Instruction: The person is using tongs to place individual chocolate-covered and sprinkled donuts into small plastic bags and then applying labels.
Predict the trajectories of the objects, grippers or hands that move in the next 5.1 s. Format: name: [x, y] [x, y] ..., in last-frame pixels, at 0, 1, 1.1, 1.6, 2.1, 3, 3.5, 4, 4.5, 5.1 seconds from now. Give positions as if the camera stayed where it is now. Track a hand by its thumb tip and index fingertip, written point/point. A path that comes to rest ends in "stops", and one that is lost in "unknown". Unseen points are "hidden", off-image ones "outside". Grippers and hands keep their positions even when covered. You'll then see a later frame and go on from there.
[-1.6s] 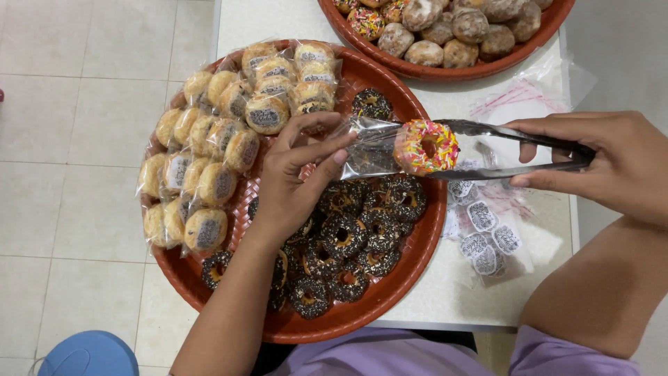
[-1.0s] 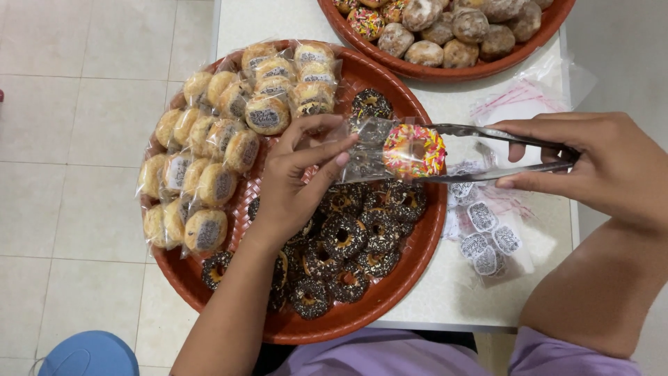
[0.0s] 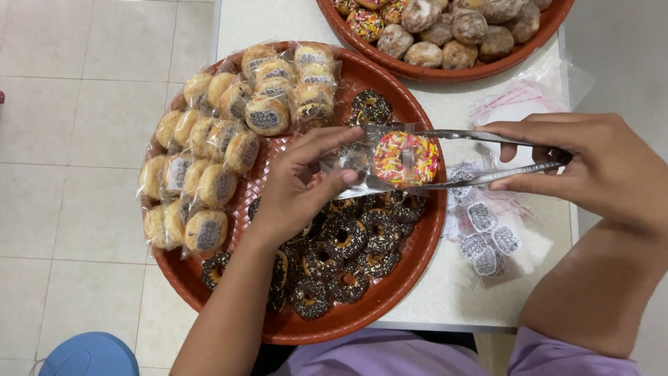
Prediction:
metal tongs with black handle: [491, 157] [474, 158] [472, 158] [457, 164] [442, 169] [442, 165] [444, 167] [442, 164] [447, 165] [447, 167]
pink donut with rainbow sprinkles: [406, 159] [394, 160] [392, 161] [378, 168] [366, 173] [367, 164] [371, 168] [369, 161] [374, 167] [368, 171]
small clear plastic bag: [374, 160] [365, 162] [364, 163] [364, 166] [369, 173] [383, 163] [386, 167] [386, 160] [392, 166] [387, 170]
left hand: [355, 173]/[357, 132] [358, 169]/[323, 103] [361, 175]/[328, 107] [363, 179]/[328, 109] [372, 178]/[329, 103] [366, 173]/[335, 109] [365, 174]/[336, 111] [365, 174]/[351, 118] [370, 197]/[363, 139] [366, 194]/[358, 152]
right hand: [502, 193]/[481, 128] [485, 195]/[471, 129] [484, 193]/[469, 132] [469, 197]/[454, 137] [453, 197]/[436, 139] [453, 193]/[443, 135] [457, 196]/[443, 135] [457, 192]/[443, 135] [465, 191]/[451, 140] [464, 194]/[452, 146]

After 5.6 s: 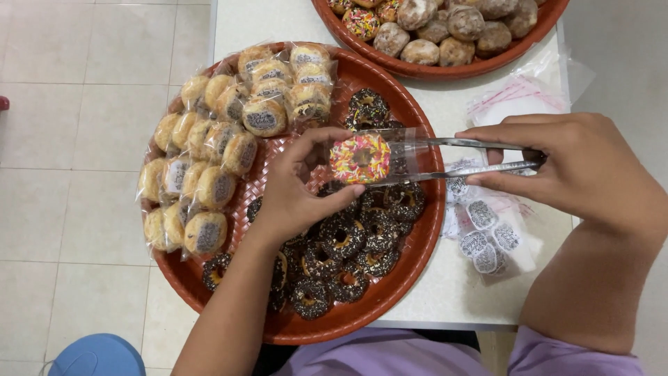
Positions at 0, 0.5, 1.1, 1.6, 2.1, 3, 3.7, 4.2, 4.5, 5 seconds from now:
metal tongs with black handle: [459, 158] [478, 151] [473, 159] [468, 158] [490, 156] [462, 160] [474, 147] [467, 148] [476, 151] [515, 112]
pink donut with rainbow sprinkles: [360, 159] [352, 158] [341, 145] [341, 145] [338, 144] [360, 160] [360, 161] [360, 161] stops
small clear plastic bag: [376, 158] [374, 156] [360, 138] [359, 138] [357, 137] [378, 161] [380, 162] [380, 161] [380, 163] [372, 166]
left hand: [360, 184]/[348, 137] [361, 186]/[348, 131] [351, 171]/[336, 120] [352, 171]/[336, 121] [348, 169]/[332, 119] [358, 188]/[355, 135] [360, 189]/[355, 136] [358, 190]/[354, 135] [359, 191]/[356, 137] [352, 178]/[328, 118]
right hand: [474, 184]/[463, 139] [490, 178]/[474, 131] [481, 181]/[468, 136] [475, 171]/[464, 136] [499, 178]/[488, 135] [477, 179]/[460, 160] [489, 167]/[480, 138] [477, 170]/[480, 137] [484, 174]/[476, 137] [521, 138]/[521, 104]

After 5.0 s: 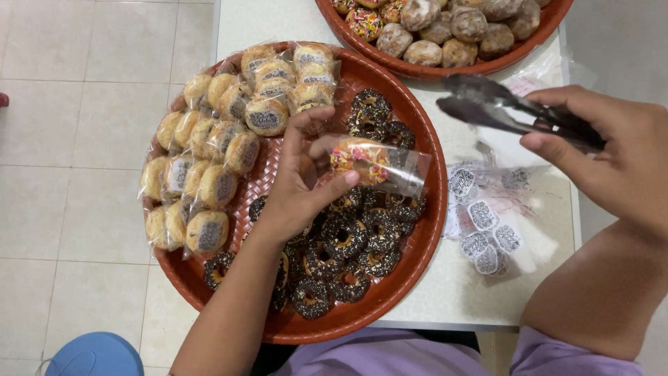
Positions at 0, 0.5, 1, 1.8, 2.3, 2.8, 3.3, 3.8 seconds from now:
metal tongs with black handle: [519, 113] [512, 64] [439, 103] [422, 115] [443, 99] [500, 72] [495, 74] [493, 76]
pink donut with rainbow sprinkles: [359, 162] [355, 162] [370, 171] [372, 172] [344, 147] [284, 123] [271, 136] [268, 137]
small clear plastic bag: [376, 165] [359, 160] [373, 168] [374, 165] [346, 144] [285, 121] [271, 135] [268, 136]
left hand: [356, 176]/[332, 117] [364, 182]/[362, 148] [369, 177]/[373, 155] [358, 164]/[370, 149] [332, 149]/[332, 134] [280, 125]/[272, 117] [262, 146]/[252, 151] [258, 144]/[249, 139]
right hand: [525, 138]/[525, 104] [543, 83]/[487, 98] [404, 162]/[406, 148] [404, 151]/[403, 154] [417, 142]/[414, 142] [456, 122]/[455, 118] [452, 122]/[454, 123] [452, 124]/[452, 124]

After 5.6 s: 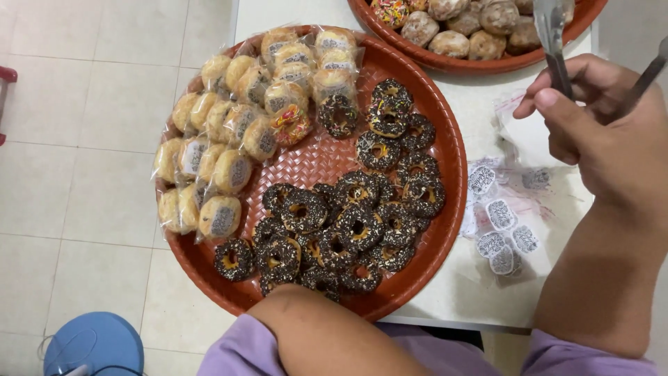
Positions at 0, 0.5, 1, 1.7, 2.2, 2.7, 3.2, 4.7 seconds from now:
metal tongs with black handle: [595, 65] [592, 63] [617, 53] [589, 60] [531, 151] [524, 175] [595, 169] [490, 68]
small clear plastic bag with white label: [500, 214] [500, 214] [500, 214] [500, 214] [500, 214] [500, 214] [524, 197] [410, 152]
right hand: [538, 90]/[536, 91] [538, 91]/[534, 94] [586, 73]/[591, 76] [547, 113]/[573, 112] [506, 185]/[529, 173] [497, 199]/[532, 199] [571, 192]/[581, 194] [446, 124]/[467, 123]

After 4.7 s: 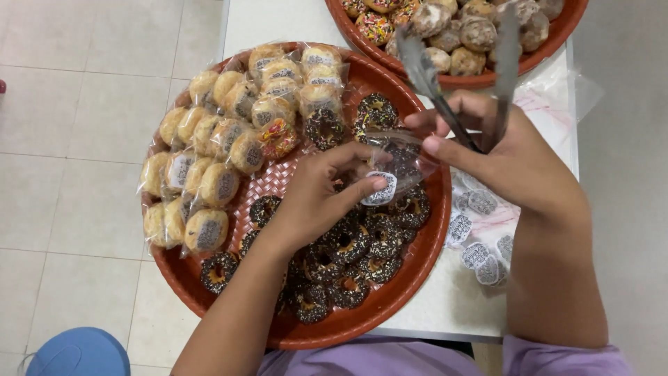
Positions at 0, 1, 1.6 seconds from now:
metal tongs with black handle: [467, 89] [417, 131] [484, 97]
small clear plastic bag with white label: [390, 170] [383, 176] [381, 141]
left hand: [385, 184]/[389, 161] [385, 189]/[382, 157] [364, 166]/[360, 145]
right hand: [427, 142]/[446, 141] [393, 185]/[413, 172] [490, 150]/[501, 143]

